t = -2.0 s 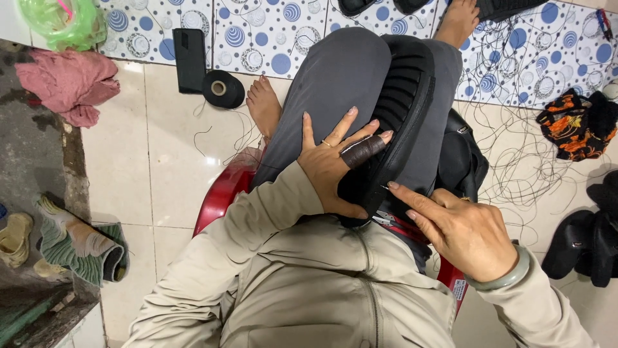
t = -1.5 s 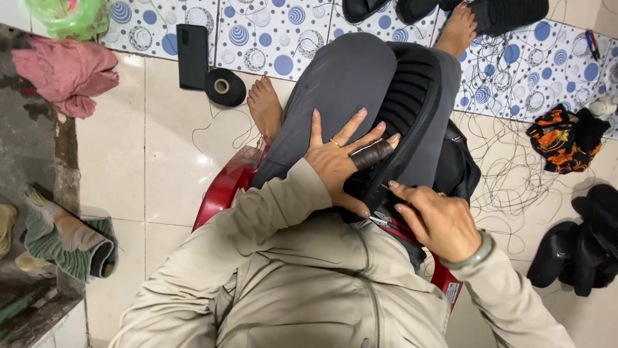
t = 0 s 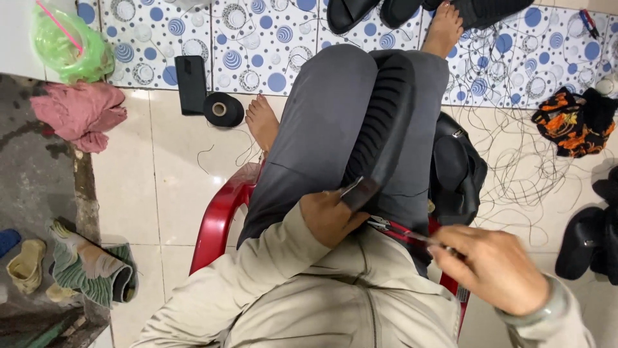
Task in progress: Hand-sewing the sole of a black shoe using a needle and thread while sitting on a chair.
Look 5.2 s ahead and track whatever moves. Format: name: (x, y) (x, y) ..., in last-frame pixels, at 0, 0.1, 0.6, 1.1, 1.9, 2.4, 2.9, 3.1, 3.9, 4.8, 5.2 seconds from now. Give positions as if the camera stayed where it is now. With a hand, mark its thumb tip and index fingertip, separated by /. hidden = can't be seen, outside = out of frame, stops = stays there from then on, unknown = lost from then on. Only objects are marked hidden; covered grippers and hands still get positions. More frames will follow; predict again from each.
sewing awl: (442, 247) (454, 236) (418, 208) (422, 210) (387, 185) (378, 180) (377, 181) (377, 180) (390, 186) (395, 187) (441, 204)
black sewing thread: (295, 171) (295, 177) (286, 181) (292, 168) (302, 151) (277, 140) (277, 140) (277, 140) (277, 140) (292, 169) (300, 158)
left hand: (366, 214)/(366, 181) (362, 223)/(358, 190) (354, 225)/(350, 173) (347, 123)/(350, 127) (267, 118)/(252, 95) (359, 215)/(370, 136) (363, 212)/(371, 136) (363, 211)/(372, 137) (366, 214)/(377, 140) (383, 204)/(369, 160) (368, 213)/(348, 195)
right hand: (437, 246)/(440, 248) (423, 233)/(434, 244) (426, 195)/(427, 196) (413, 210)/(407, 192) (410, 206)/(396, 181) (401, 203)/(385, 177) (402, 204)/(384, 177) (395, 204)/(381, 177) (386, 192)/(396, 183) (403, 200)/(388, 166) (428, 211)/(443, 228)

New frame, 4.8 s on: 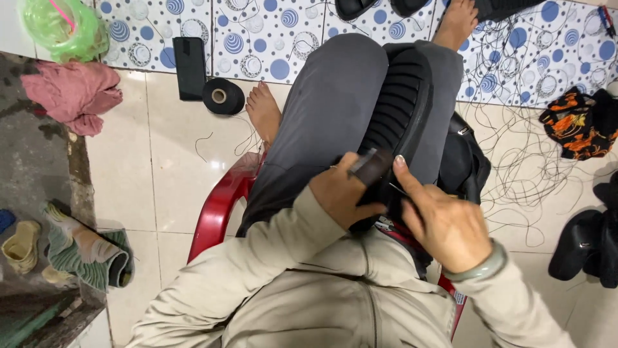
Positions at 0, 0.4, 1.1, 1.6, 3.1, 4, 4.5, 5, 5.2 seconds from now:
black ribbed-sole sandal: (398, 130) (389, 133) (385, 135) (385, 135) (393, 129) (398, 120) (392, 137) stops
sewing awl: (401, 191) (448, 211) (431, 204) (420, 200) (391, 180) (401, 184) (406, 187) (409, 189) (411, 189)
black sewing thread: (295, 166) (303, 156) hidden hidden (278, 158) (278, 158) (283, 164) (289, 171) (290, 170)
left hand: (387, 208)/(375, 162) (372, 217)/(351, 197) (316, 214)/(278, 208) outside/(355, 4) (370, 215)/(386, 137) (374, 213)/(391, 134) (386, 236)/(378, 231) (369, 184)/(384, 133) (383, 192)/(385, 141)
right hand: (409, 205)/(395, 169) (434, 218)/(449, 236) (522, 206)/(531, 194) (398, 197)/(416, 206) (416, 199)/(401, 172) (393, 196)/(402, 152) (403, 198)/(410, 154) (407, 192)/(405, 159) (413, 196)/(408, 159)

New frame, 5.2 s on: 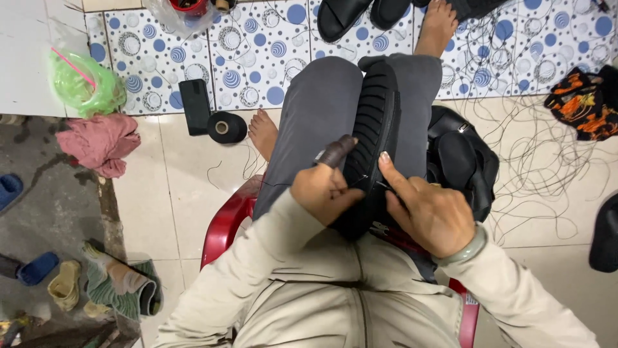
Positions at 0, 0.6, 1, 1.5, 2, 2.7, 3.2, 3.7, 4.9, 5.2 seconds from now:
sewing awl: (386, 188) (407, 182) (423, 198) (416, 191) (401, 187) (373, 173) (370, 172) (374, 172) (378, 177) (379, 173)
black sewing thread: (278, 185) (297, 168) (289, 161) hidden hidden hidden hidden hidden hidden hidden
left hand: (362, 194)/(354, 146) (361, 225)/(348, 177) (356, 222)/(338, 171) (333, 99)/(345, 101) outside (344, 193)/(332, 118) (360, 209)/(360, 128) (365, 212)/(368, 130) (336, 156)/(336, 144) (340, 163)/(337, 142)
right hand: (391, 194)/(378, 160) (403, 193)/(406, 190) (415, 192)/(429, 180) (402, 197)/(397, 182) (380, 177)/(400, 193) (400, 194)/(383, 168) (393, 192)/(377, 166) (392, 191)/(383, 162) (379, 183)/(382, 141) (381, 179)/(381, 139)

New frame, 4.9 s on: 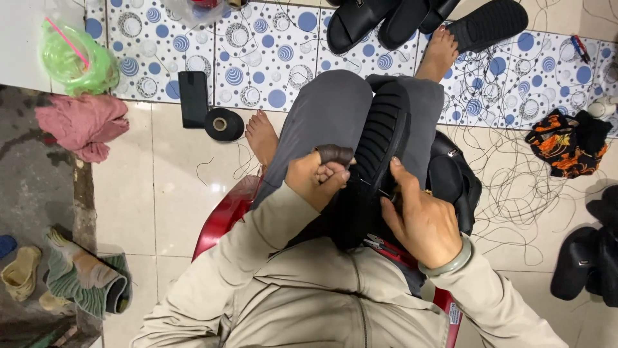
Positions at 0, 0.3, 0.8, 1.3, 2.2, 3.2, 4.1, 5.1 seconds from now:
sewing awl: (386, 195) (389, 192) (397, 197) (449, 221) hidden hidden hidden hidden
black sewing thread: hidden hidden hidden (302, 177) hidden hidden (294, 151) (292, 157)
left hand: (347, 170)/(349, 158) (348, 177)/(348, 157) (362, 193)/(357, 162) (367, 227)/(350, 202) (339, 236)/(312, 234) (336, 164)/(322, 116) (379, 220)/(384, 149) (364, 236)/(349, 226)
right hand: (387, 201)/(395, 162) (388, 198)/(394, 160) (403, 209)/(391, 164) (429, 224)/(424, 229) unknown

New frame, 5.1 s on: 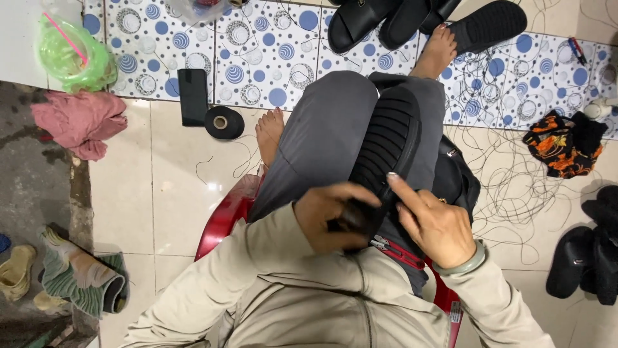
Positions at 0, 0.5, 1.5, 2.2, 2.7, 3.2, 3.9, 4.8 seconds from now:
sewing awl: hidden hidden (439, 194) (425, 215) (405, 197) (407, 199) (410, 202) (396, 183)
black sewing thread: (296, 156) (295, 159) (312, 175) (310, 169) (313, 168) hidden hidden (290, 154)
left hand: (369, 235)/(354, 225) (354, 192)/(358, 154) (371, 232)/(364, 194) (366, 232)/(350, 205) (371, 233)/(364, 177) (335, 232)/(302, 230) (349, 5)/(369, 17) (377, 211)/(385, 139)
right hand: (397, 206)/(391, 175) (401, 200)/(390, 171) (429, 203)/(424, 202) (401, 214)/(401, 219) (401, 200)/(403, 200) outside/(607, 180) (396, 192)/(407, 205) (420, 208)/(405, 179)

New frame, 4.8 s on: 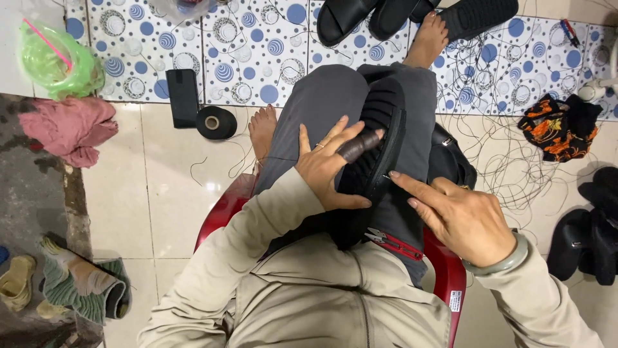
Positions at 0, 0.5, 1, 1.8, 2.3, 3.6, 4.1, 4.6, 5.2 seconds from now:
sewing awl: (389, 178) (392, 176) (398, 178) (399, 181) (401, 183) hidden (434, 209) (451, 176) (390, 173)
left hand: (372, 207)/(377, 134) (373, 203)/(387, 128) (376, 199)/(387, 125) (359, 179)/(364, 153) (368, 188)/(364, 134) (363, 226)/(352, 178) (409, 118)/(370, 137) (303, 35)/(310, 49) (393, 221)/(370, 135)
right hand: (414, 202)/(399, 174) (415, 200)/(398, 172) (394, 189)/(398, 179) (398, 189)/(398, 154) (408, 194)/(396, 164) (576, 253)/(564, 277) (410, 211)/(408, 197) (440, 179)/(447, 165) (412, 199)/(399, 169)

